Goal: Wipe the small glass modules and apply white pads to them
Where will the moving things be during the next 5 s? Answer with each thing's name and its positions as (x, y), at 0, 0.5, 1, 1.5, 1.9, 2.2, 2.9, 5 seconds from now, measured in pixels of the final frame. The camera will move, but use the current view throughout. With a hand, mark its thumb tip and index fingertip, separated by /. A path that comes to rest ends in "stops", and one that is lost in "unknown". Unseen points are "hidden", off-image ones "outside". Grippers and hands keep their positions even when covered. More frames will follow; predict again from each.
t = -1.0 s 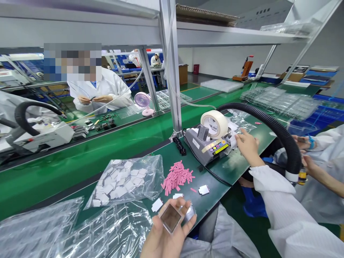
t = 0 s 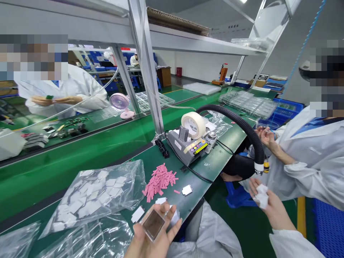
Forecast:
white wiping cloth: (262, 196) (219, 193) (168, 236) (164, 234) (171, 234) (168, 231) (172, 236) hidden
small dark glass panel: (153, 224) (148, 233) (148, 237) (146, 235) (143, 233) (148, 230) (135, 237) outside
clear plastic module frame: (153, 225) (148, 234) (148, 238) (146, 236) (143, 234) (148, 231) (135, 238) outside
left hand: (135, 219)/(152, 208) (127, 230)/(152, 217) (128, 242)/(157, 217) (128, 242)/(156, 210) (125, 239)/(153, 211) (132, 237)/(156, 213) (116, 246)/(144, 219) outside/(143, 232)
right hand: (258, 181)/(253, 181) (225, 189)/(222, 186) (176, 216)/(167, 221) (170, 221)/(165, 208) (178, 217)/(173, 204) (173, 215)/(168, 196) (178, 215)/(172, 199) (213, 132)/(214, 127)

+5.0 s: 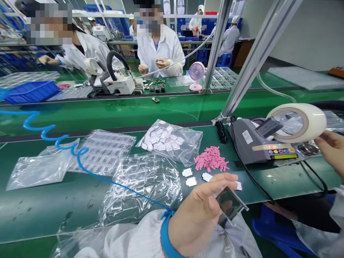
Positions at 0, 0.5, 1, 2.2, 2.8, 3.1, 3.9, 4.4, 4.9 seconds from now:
white wiping cloth: hidden hidden (279, 218) (277, 232) (281, 208) (274, 222) (280, 218) (259, 223) (271, 221)
small dark glass panel: (230, 204) (237, 207) (261, 207) (243, 204) (245, 203) (258, 207) (247, 201) (247, 202) (242, 199)
clear plastic module frame: (231, 204) (239, 207) (261, 208) (243, 204) (246, 204) (258, 207) (247, 202) (247, 202) (242, 199)
left hand: (214, 196)/(237, 192) (222, 199)/(245, 195) (249, 200)/(267, 195) (230, 200)/(249, 193) (233, 197)/(252, 193) (251, 205)/(263, 195) (233, 185)/(258, 195) (236, 193)/(252, 189) (232, 192)/(248, 188)
right hand: (313, 141)/(318, 135) (315, 134)/(321, 130) (294, 223)/(306, 230) (311, 257)/outside (304, 226)/(327, 247) (297, 215)/(296, 223) (296, 220)/(302, 219) (272, 209)/(273, 207) (279, 200)/(275, 208)

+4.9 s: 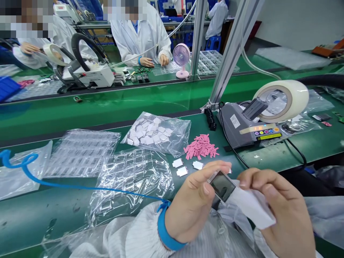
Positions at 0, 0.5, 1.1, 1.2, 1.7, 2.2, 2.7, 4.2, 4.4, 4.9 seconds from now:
white wiping cloth: (252, 204) (231, 195) (225, 203) (223, 206) (225, 209) (220, 217) (241, 214) (191, 163) (195, 161) (197, 166)
small dark glass panel: (222, 186) (218, 178) (219, 184) (219, 185) (217, 190) (216, 193) (211, 194) (200, 162) (204, 164) (216, 171)
clear plastic module frame: (222, 187) (218, 178) (218, 184) (219, 185) (217, 190) (215, 193) (211, 195) (188, 161) (193, 170) (210, 203)
left hand: (210, 182)/(229, 174) (208, 176)/(227, 168) (210, 191)/(223, 174) (209, 191)/(223, 174) (205, 198)/(223, 179) (203, 203)/(219, 179) (199, 200)/(218, 178) (196, 165)/(193, 149) (204, 178)/(200, 165) (218, 217)/(212, 194)
right hand: (260, 182)/(256, 190) (234, 180)/(244, 165) (227, 183)/(236, 170) (225, 187)/(236, 173) (230, 194)/(250, 190) (224, 212)/(237, 199) (246, 189)/(251, 190) (209, 146)/(198, 148) (215, 147)/(202, 147) (241, 153)/(215, 150)

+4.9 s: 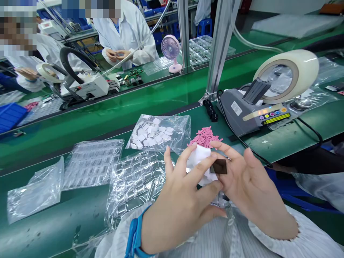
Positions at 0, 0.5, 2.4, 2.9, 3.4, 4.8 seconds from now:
white wiping cloth: (200, 162) (197, 161) hidden hidden (313, 174) (295, 114)
small dark glass panel: (219, 166) (214, 169) (226, 161) (228, 156) (225, 160) (225, 159)
clear plastic module frame: (217, 199) (214, 189) (207, 180) (216, 181) (207, 180) (209, 179)
left hand: (226, 212)/(218, 189) (223, 200)/(215, 184) (188, 158)/(215, 169) (198, 167)/(227, 173) (190, 161)/(217, 168) (193, 160)/(217, 168)
right hand: (244, 143)/(215, 144) (241, 150)/(209, 147) unknown

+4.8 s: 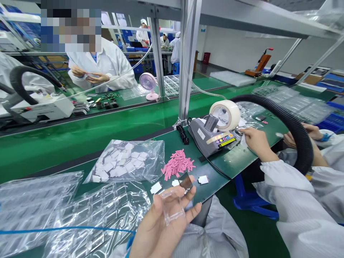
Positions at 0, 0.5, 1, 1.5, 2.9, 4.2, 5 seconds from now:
white wiping cloth: (242, 138) (239, 181) (261, 199) (192, 210) (193, 204) (251, 126) (242, 130)
small dark glass panel: (186, 184) (188, 182) (189, 180) (191, 178) (184, 171) (180, 172) (194, 202)
clear plastic module frame: (173, 206) (176, 206) (179, 206) (183, 206) (180, 197) (178, 195) (176, 228)
right hand: (245, 132)/(239, 132) (246, 176)/(236, 172) (265, 192)/(260, 187) (197, 218)/(180, 209) (198, 223)/(187, 202) (251, 127)/(248, 125) (206, 203)/(199, 181)

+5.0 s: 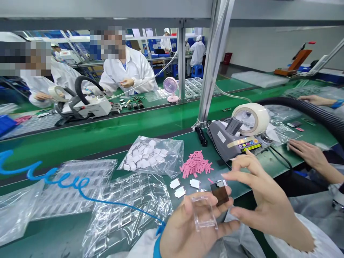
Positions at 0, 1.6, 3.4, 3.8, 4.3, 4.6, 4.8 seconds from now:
small dark glass panel: (220, 195) (207, 237) (168, 210) (180, 209) (175, 210) (162, 209) (154, 212)
clear plastic module frame: (204, 214) (206, 239) (168, 210) (180, 210) (175, 210) (162, 209) (154, 212)
small pink strip: hidden hidden hidden hidden (174, 201) (161, 199) (153, 202)
left hand: (189, 194)/(212, 202) (201, 257)/(210, 219) (151, 207)/(180, 202) (170, 203)/(185, 199) (164, 201)/(182, 202) (149, 200)/(171, 200) (139, 204)/(164, 201)
right hand: (230, 199)/(223, 179) (211, 236)/(206, 224) (189, 201)/(183, 206) (184, 189)/(176, 200) (181, 175)/(179, 181) (165, 158)/(166, 154) unknown

